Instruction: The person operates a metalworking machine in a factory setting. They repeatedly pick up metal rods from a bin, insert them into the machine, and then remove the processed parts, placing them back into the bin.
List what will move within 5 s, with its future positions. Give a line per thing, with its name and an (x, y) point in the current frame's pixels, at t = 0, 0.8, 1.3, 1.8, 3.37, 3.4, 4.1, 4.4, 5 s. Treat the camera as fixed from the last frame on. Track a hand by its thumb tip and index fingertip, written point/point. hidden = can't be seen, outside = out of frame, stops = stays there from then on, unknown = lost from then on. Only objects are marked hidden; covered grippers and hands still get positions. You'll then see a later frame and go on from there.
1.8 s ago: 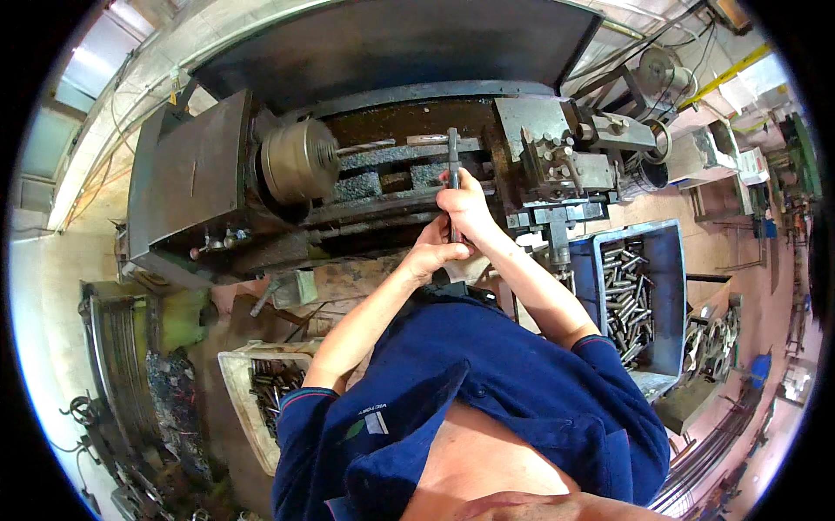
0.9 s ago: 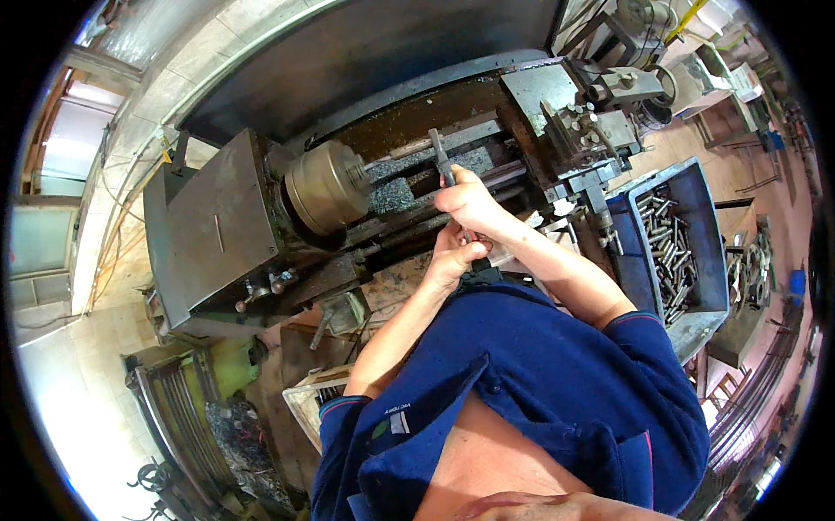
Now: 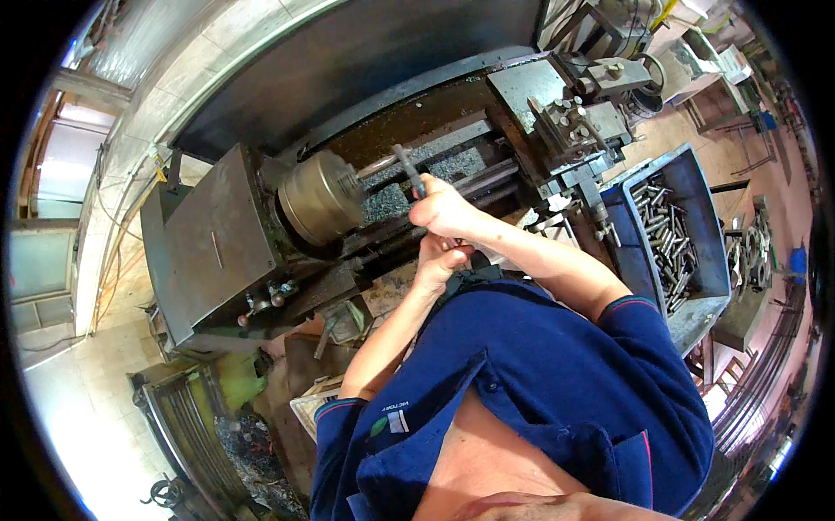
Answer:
red-handled pliers: (419, 188) (414, 188) (416, 185) (433, 179) (591, 247) (599, 247) (610, 263) (561, 280) (503, 297)
short hollow metal rod: (384, 163) (380, 163) (379, 161) (395, 154) (618, 220) (626, 222) hidden hidden hidden
left hand: (472, 247)/(463, 228) (466, 248)/(462, 229) (465, 244)/(463, 229) (478, 241)/(474, 226) (549, 299)/(539, 245) (553, 301)/(544, 251) (701, 410)/(721, 389) outside/(630, 502) (349, 404)/(347, 403)
right hand: (419, 212)/(420, 201) (414, 210)/(415, 199) (414, 206)/(414, 199) (426, 199)/(429, 192) (581, 260)/(574, 237) (587, 261)/(579, 240) (636, 265)/(596, 248) (587, 278)/(542, 268) (518, 290)/(489, 288)

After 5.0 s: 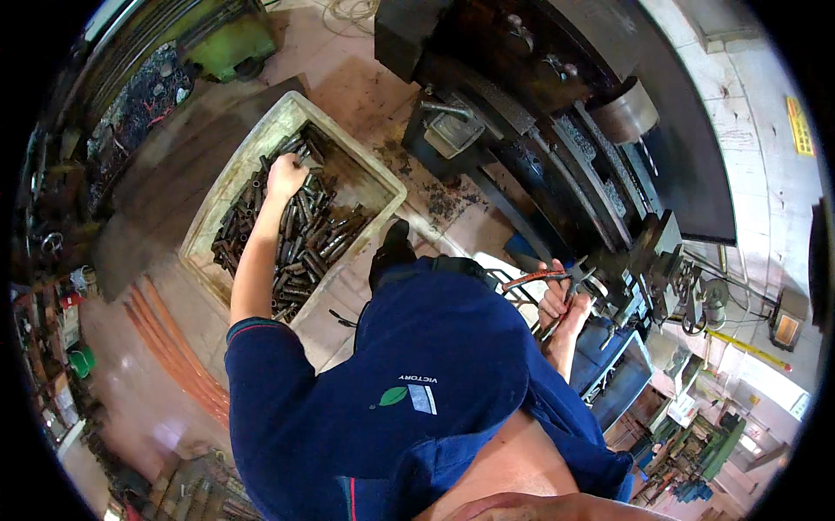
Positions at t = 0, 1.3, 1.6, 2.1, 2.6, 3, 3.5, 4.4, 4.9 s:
red-handled pliers: (564, 277) (557, 249) (534, 243) (548, 250) (581, 252) (612, 232) (636, 211) (625, 190) (622, 187)
short hollow metal rod: hidden (394, 147) (547, 193) (556, 216) (600, 221) (628, 206) (648, 184) (635, 160) (632, 158)
left hand: (303, 168)/(299, 166) (368, 145)/(365, 135) (528, 185)/(525, 182) (553, 208)/(551, 203) (539, 292)/(544, 266) (574, 275)/(587, 254) (622, 260)/(618, 237) (605, 237)/(606, 224) (605, 234)/(604, 219)
right hand: (586, 287)/(557, 262) (548, 273)/(538, 247) (526, 274)/(514, 250) (527, 269)/(535, 259) (567, 249)/(576, 247) (600, 229)/(606, 224) (624, 213)/(626, 207) (611, 187)/(611, 188) (607, 187)/(609, 187)

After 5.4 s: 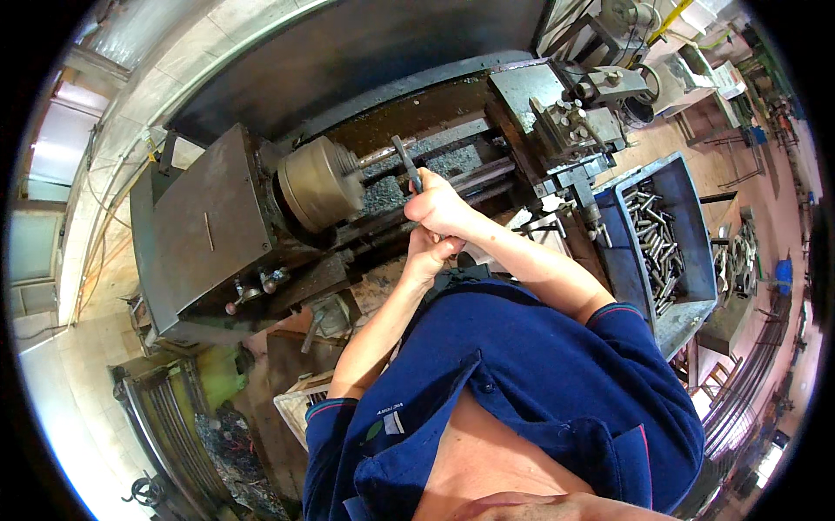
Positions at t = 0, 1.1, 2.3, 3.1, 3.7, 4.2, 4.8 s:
red-handled pliers: (415, 180) (427, 172) (426, 174) (510, 197) (602, 258) (645, 260) (519, 285)
short hollow metal rod: (385, 152) (393, 148) (393, 146) (510, 157) (628, 236) hidden hidden
left hand: (461, 241)/(452, 217) (468, 234)/(463, 218) (467, 237)/(461, 216) (510, 259)/(491, 217) (568, 313)/(561, 253) (524, 304)/(511, 281) (329, 389)/(324, 387)
right hand: (412, 205)/(416, 192) (419, 195)/(426, 186) (419, 197)/(422, 188) (496, 220)/(492, 195) (593, 274)/(587, 256) (665, 267)/(633, 236) (533, 277)/(504, 274)

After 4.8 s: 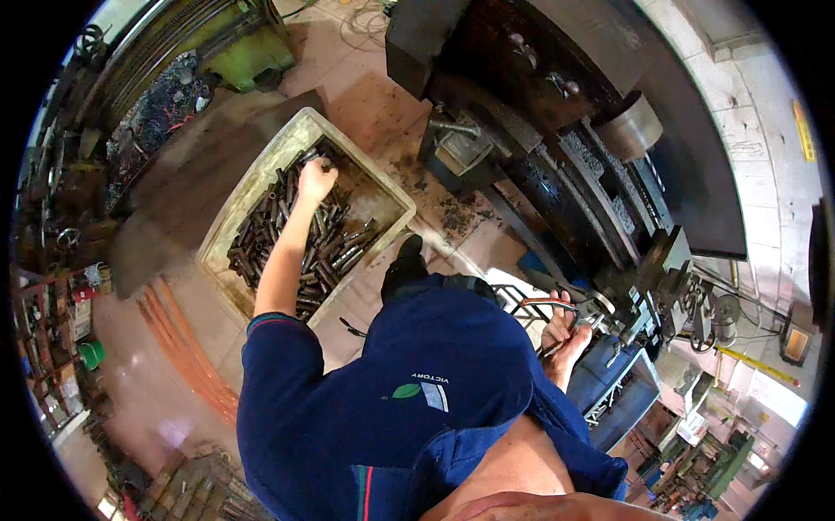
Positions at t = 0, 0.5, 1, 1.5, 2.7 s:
red-handled pliers: (569, 310) (562, 316) (564, 307) (546, 265) (559, 290)
short hollow metal rod: hidden hidden (312, 156) (476, 189) (569, 256)
left hand: (335, 170)/(330, 164) (337, 155)/(327, 152) (320, 160)/(314, 161) (458, 180)/(470, 177) (573, 245)/(567, 249)
right hand: (590, 317)/(565, 293) (582, 318)/(560, 297) (582, 312)/(558, 295) (541, 300)/(527, 265) (538, 307)/(541, 294)

